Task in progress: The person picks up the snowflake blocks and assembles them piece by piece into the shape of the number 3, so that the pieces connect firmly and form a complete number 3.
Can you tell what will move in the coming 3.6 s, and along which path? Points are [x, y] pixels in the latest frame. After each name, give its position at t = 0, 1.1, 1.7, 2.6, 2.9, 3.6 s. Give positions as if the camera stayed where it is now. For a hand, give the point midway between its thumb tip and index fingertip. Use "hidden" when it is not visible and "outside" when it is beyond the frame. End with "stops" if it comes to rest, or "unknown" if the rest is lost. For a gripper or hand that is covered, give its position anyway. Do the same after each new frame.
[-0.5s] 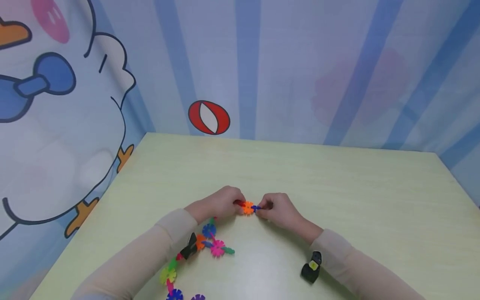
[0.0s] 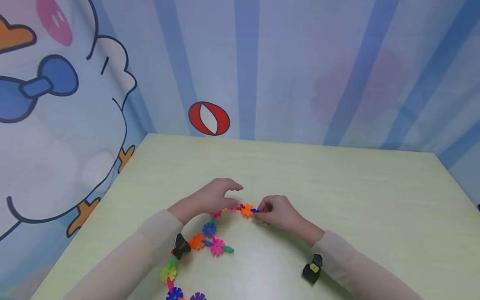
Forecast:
colorful snowflake block assembly: [208, 233] [207, 234] [209, 233] [249, 212] [256, 209] [266, 212]
left hand: [240, 192] [176, 243] [182, 258] [216, 209] [223, 198] [239, 182]
right hand: [254, 211] [239, 199] [244, 202] [287, 209] [293, 218] [298, 241]

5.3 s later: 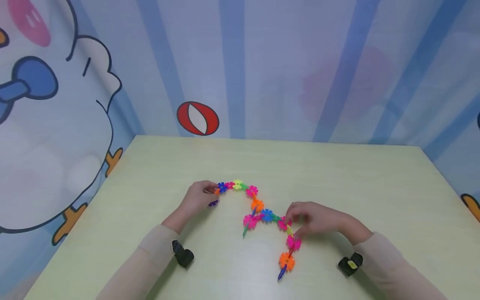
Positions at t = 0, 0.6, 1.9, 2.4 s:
colorful snowflake block assembly: [263, 213] [270, 216] [271, 215] [278, 212]
left hand: [220, 189] [236, 180] [250, 228] [254, 216]
right hand: [284, 225] [287, 235] [283, 238] [284, 237]

